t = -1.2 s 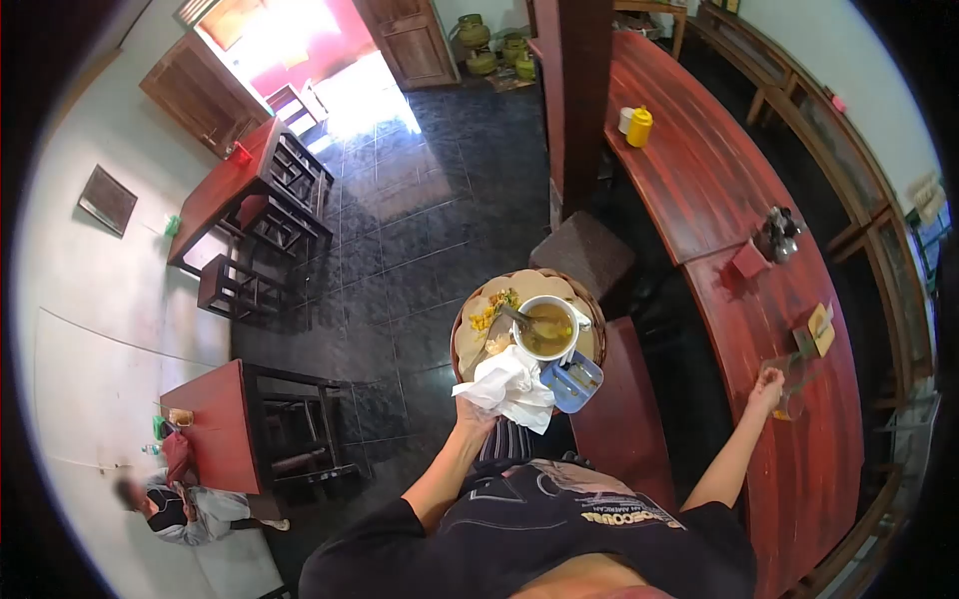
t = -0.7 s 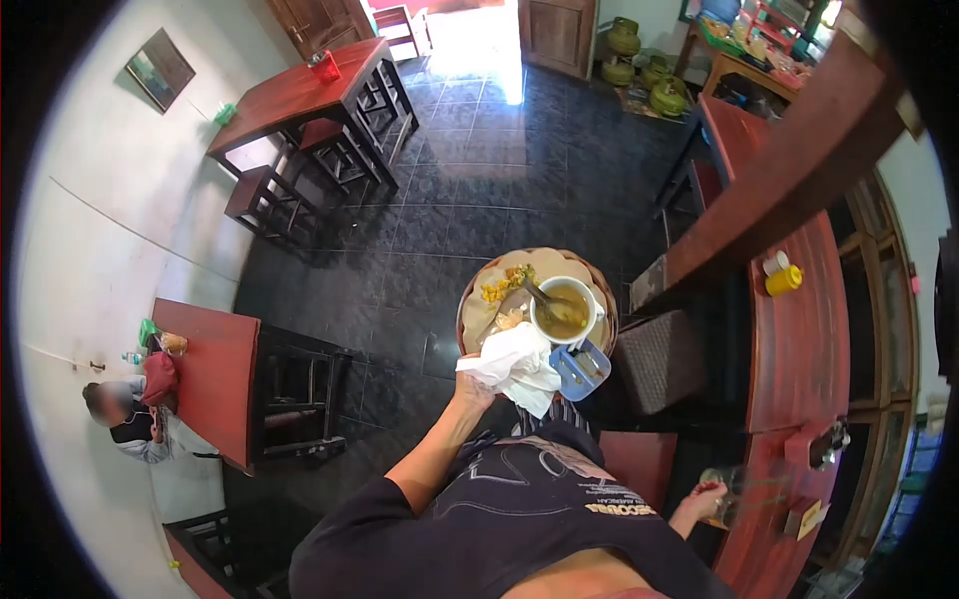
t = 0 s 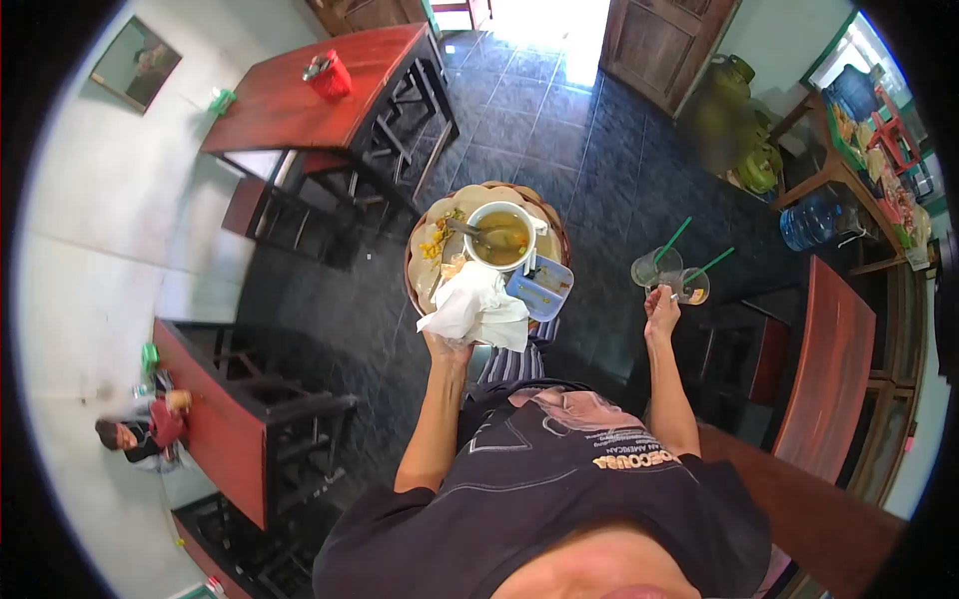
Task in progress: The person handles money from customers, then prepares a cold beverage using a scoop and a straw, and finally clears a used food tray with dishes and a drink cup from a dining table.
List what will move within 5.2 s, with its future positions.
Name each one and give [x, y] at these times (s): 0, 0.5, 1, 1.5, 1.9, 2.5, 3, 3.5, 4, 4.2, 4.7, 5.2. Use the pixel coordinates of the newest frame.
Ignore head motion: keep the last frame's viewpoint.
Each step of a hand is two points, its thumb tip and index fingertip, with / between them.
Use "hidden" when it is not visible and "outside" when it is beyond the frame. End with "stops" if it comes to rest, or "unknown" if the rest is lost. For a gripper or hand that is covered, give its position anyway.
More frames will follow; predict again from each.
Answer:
round wicker tray with used dishes and napkins: [489, 262] [488, 253] [486, 245] [489, 249] [499, 234] [524, 219] [530, 234] [522, 230] [525, 230] [530, 231] [519, 221] [522, 217]
pair of glass mugs with green straws: [670, 277] [641, 452] [645, 360] [608, 325] [595, 338] [532, 326] [470, 320] [448, 287] [462, 304] [477, 315] [494, 313] [478, 375]
left hand: [434, 301]/[450, 285] [421, 289]/[441, 272] [424, 272]/[442, 261] [439, 271]/[452, 261] [441, 237]/[462, 233] [483, 190]/[510, 195] [516, 178]/[528, 198] [532, 179]/[532, 204] [530, 177]/[533, 201] [527, 174]/[532, 199] [518, 182]/[522, 198] [509, 174]/[518, 188]
right hand: [664, 285]/[658, 293] [637, 442]/[626, 451] [636, 364]/[628, 373] [599, 340]/[589, 346] [582, 338]/[574, 341] [525, 323]/[519, 319] [467, 311]/[463, 304] [447, 278]/[444, 271] [462, 300]/[460, 294] [468, 304]/[469, 299] [493, 306]/[491, 297] [481, 363]/[486, 357]

